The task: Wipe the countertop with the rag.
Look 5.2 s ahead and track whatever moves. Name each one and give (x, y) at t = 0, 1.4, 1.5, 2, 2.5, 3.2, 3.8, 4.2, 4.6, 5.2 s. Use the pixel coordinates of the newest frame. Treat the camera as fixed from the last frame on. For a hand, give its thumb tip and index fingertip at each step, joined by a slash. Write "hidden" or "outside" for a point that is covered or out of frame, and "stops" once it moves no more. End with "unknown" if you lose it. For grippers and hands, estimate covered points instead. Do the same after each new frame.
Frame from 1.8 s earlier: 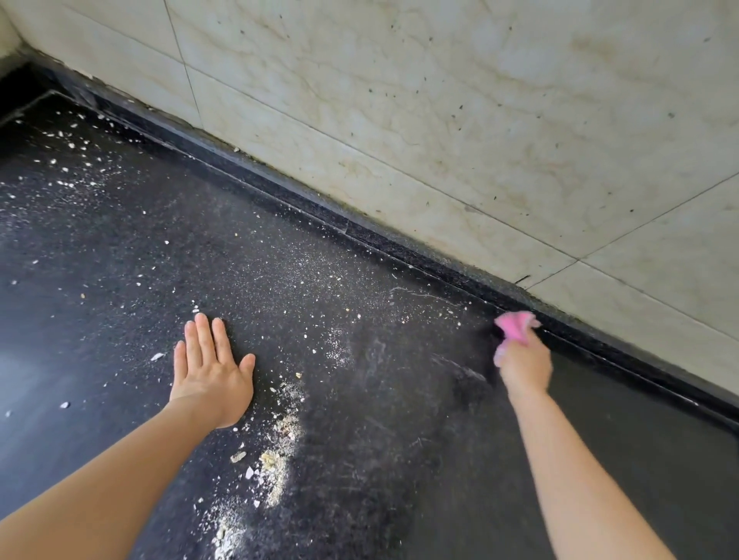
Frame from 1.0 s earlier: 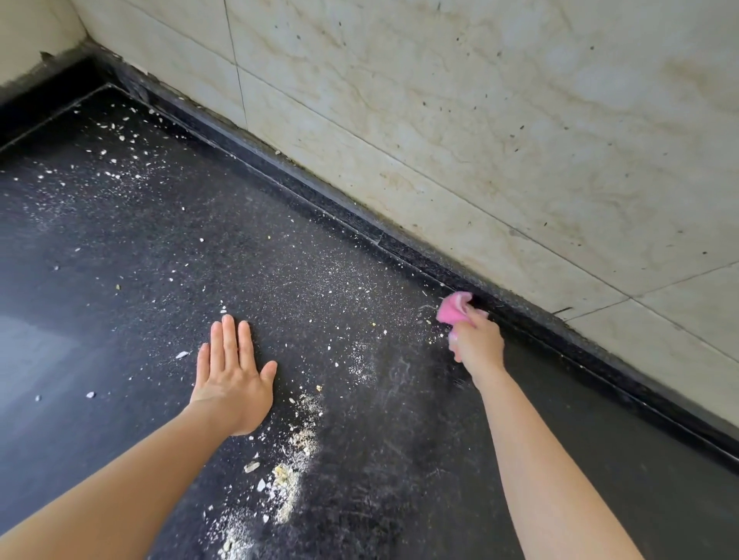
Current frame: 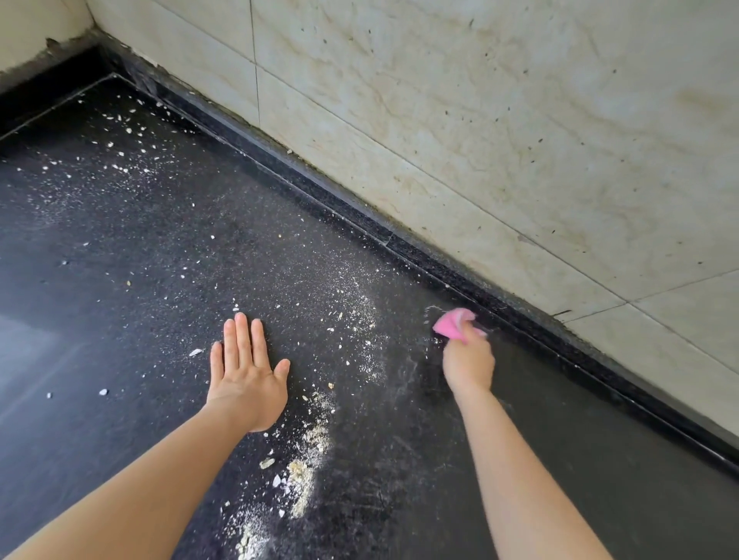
pink rag: (454, 324) (157, 423) (58, 468) outside outside outside outside outside outside outside
left hand: (282, 351)/(247, 317) outside outside outside outside outside outside outside outside outside
right hand: (464, 341)/(453, 323) (155, 442)/(163, 456) (57, 488)/(68, 501) outside outside outside outside outside outside outside

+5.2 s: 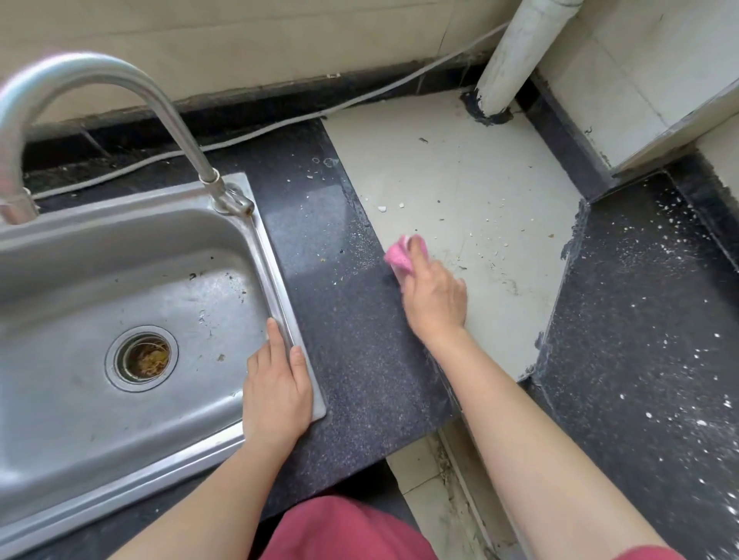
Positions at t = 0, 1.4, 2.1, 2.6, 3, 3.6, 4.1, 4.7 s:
pink rag: (403, 256) (272, 251) (273, 209) (239, 170) (389, 132) (425, 153) (357, 159) (426, 179)
left hand: (295, 347)/(268, 322) (297, 347)/(269, 320) (238, 236)/(233, 242) (238, 233)/(237, 241) (239, 232)/(237, 239) (237, 231)/(235, 243) stops
right hand: (413, 269)/(418, 233) (290, 265)/(271, 231) (295, 216)/(268, 194) (261, 175)/(230, 152) (398, 143)/(393, 119) (430, 170)/(426, 140) (365, 177)/(358, 136) (435, 194)/(426, 160)

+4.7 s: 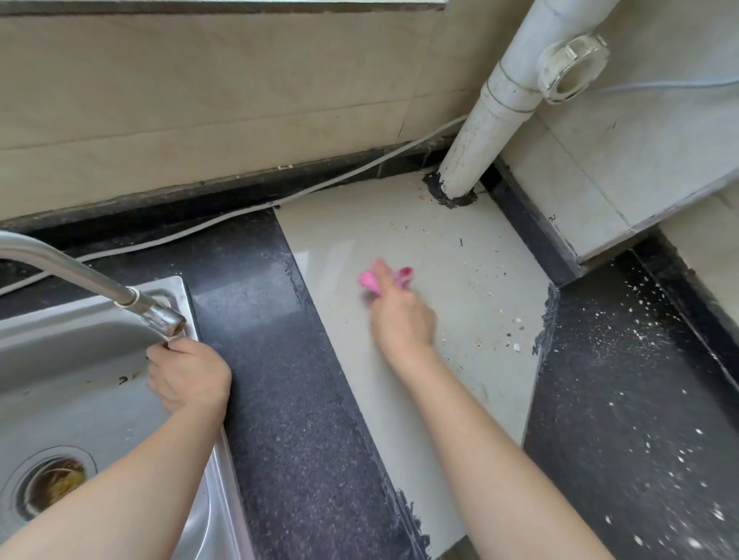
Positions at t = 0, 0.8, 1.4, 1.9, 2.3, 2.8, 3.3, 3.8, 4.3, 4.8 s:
pink rag: (383, 279) (365, 358) (445, 394) (589, 432) (537, 409) (536, 300) (378, 203) (411, 234) (426, 228) (447, 229)
left hand: (164, 345)/(163, 353) (206, 360)/(167, 345) (368, 441)/(351, 388) (385, 429)/(344, 407) (390, 398)/(353, 400) (369, 302)/(364, 311) (343, 250)/(329, 232) stops
right hand: (393, 297)/(383, 258) (368, 379)/(361, 336) (451, 420)/(445, 372) (581, 454)/(580, 415) (538, 435)/(532, 387) (546, 307)/(528, 293) (381, 200)/(375, 194) (414, 224)/(397, 228) (428, 210)/(416, 220) (456, 224)/(466, 227)

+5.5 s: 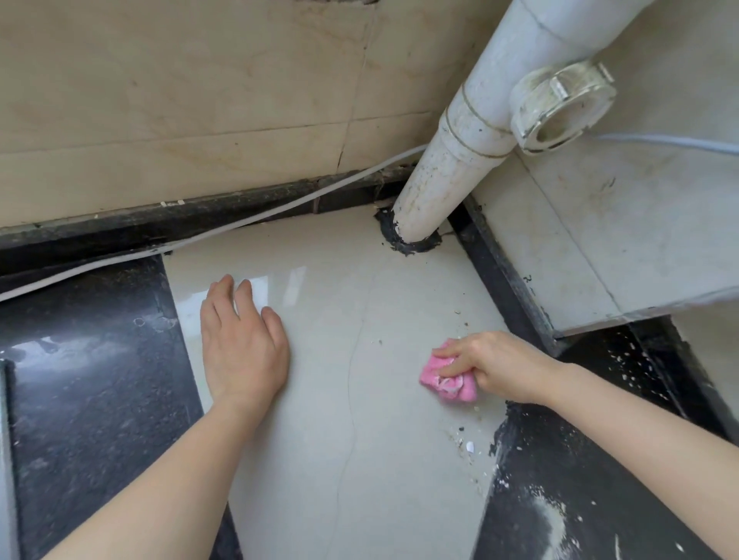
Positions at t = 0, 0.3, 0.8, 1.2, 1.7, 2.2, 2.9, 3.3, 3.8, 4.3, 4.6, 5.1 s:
pink rag: (449, 376) (337, 284) (472, 439) (428, 252) (451, 294) (504, 379) (482, 404) (457, 376) (534, 504) (500, 527) (489, 483) outside
left hand: (258, 311)/(240, 287) (259, 311)/(241, 287) (265, 317)/(248, 291) (364, 310)/(349, 286) (367, 308)/(351, 285) (367, 307)/(353, 285) (364, 307)/(354, 285) (365, 306)/(353, 284) (371, 320)/(360, 291) (386, 440)/(379, 393) (431, 475)/(432, 423) (467, 464)/(461, 413)
right hand: (464, 371)/(432, 372) (347, 277)/(326, 267) (495, 419)/(455, 426) (438, 254)/(424, 239) (468, 288)/(440, 279) (527, 375)/(496, 367) (499, 396)/(474, 398) (479, 370)/(451, 364) (550, 498)/(514, 493) (518, 519)/(496, 529) (515, 483)/(484, 466) outside/(588, 559)

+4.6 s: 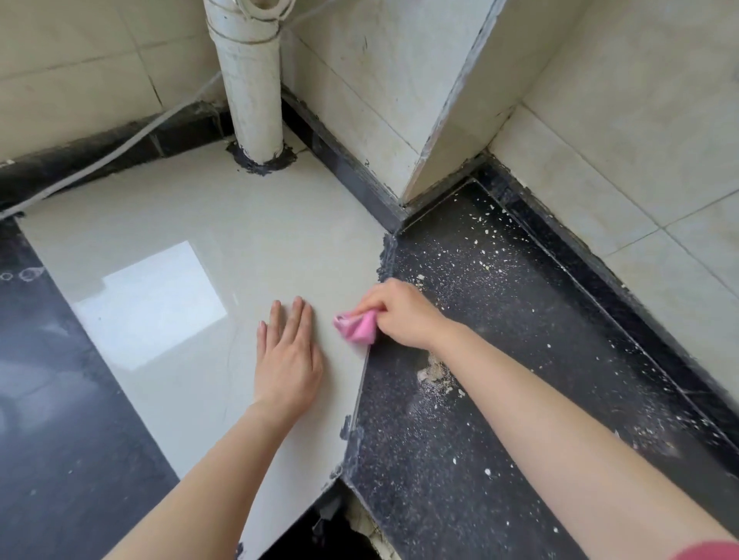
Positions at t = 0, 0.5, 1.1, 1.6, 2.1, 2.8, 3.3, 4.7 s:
pink rag: (358, 327) (459, 366) (419, 296) (413, 321) (484, 395) (462, 459) (438, 500) (443, 280)
left hand: (310, 335)/(302, 295) (340, 319)/(330, 284) (343, 300)/(331, 277) (341, 298)/(331, 274) (348, 342)/(340, 317) (339, 392)/(338, 353) (320, 415)/(332, 361) (394, 266)/(376, 244)
right hand: (378, 320)/(352, 316) (481, 352)/(450, 359) (433, 287)/(412, 294) (432, 308)/(403, 313) (506, 383)/(471, 387) (487, 441)/(448, 443) (456, 487)/(432, 486) (469, 282)/(462, 283)

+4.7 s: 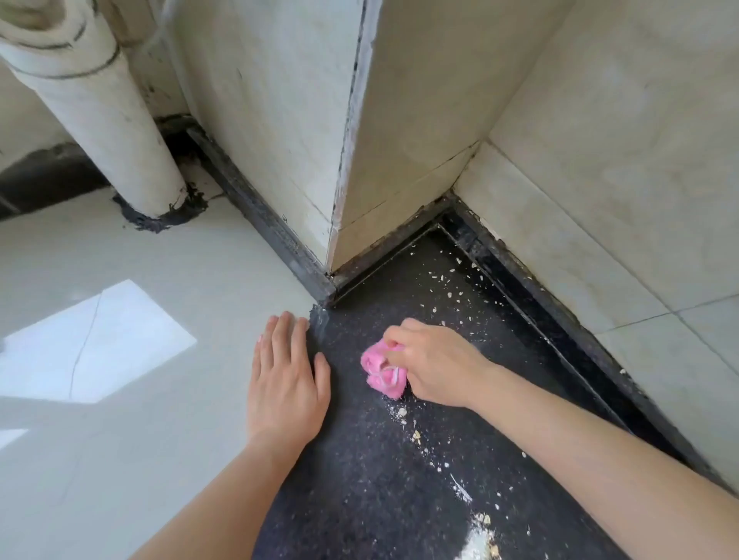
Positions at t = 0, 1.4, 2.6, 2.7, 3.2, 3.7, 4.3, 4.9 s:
pink rag: (385, 368) (433, 334) (486, 330) (493, 334) (480, 300) (450, 274) (493, 384) (552, 508)
right hand: (418, 373)/(409, 374) (443, 322)/(440, 342) (507, 334)/(512, 341) (507, 329)/(524, 334) (518, 325)/(508, 316) (469, 282)/(442, 268) (510, 375)/(485, 379) (572, 497)/(562, 529)

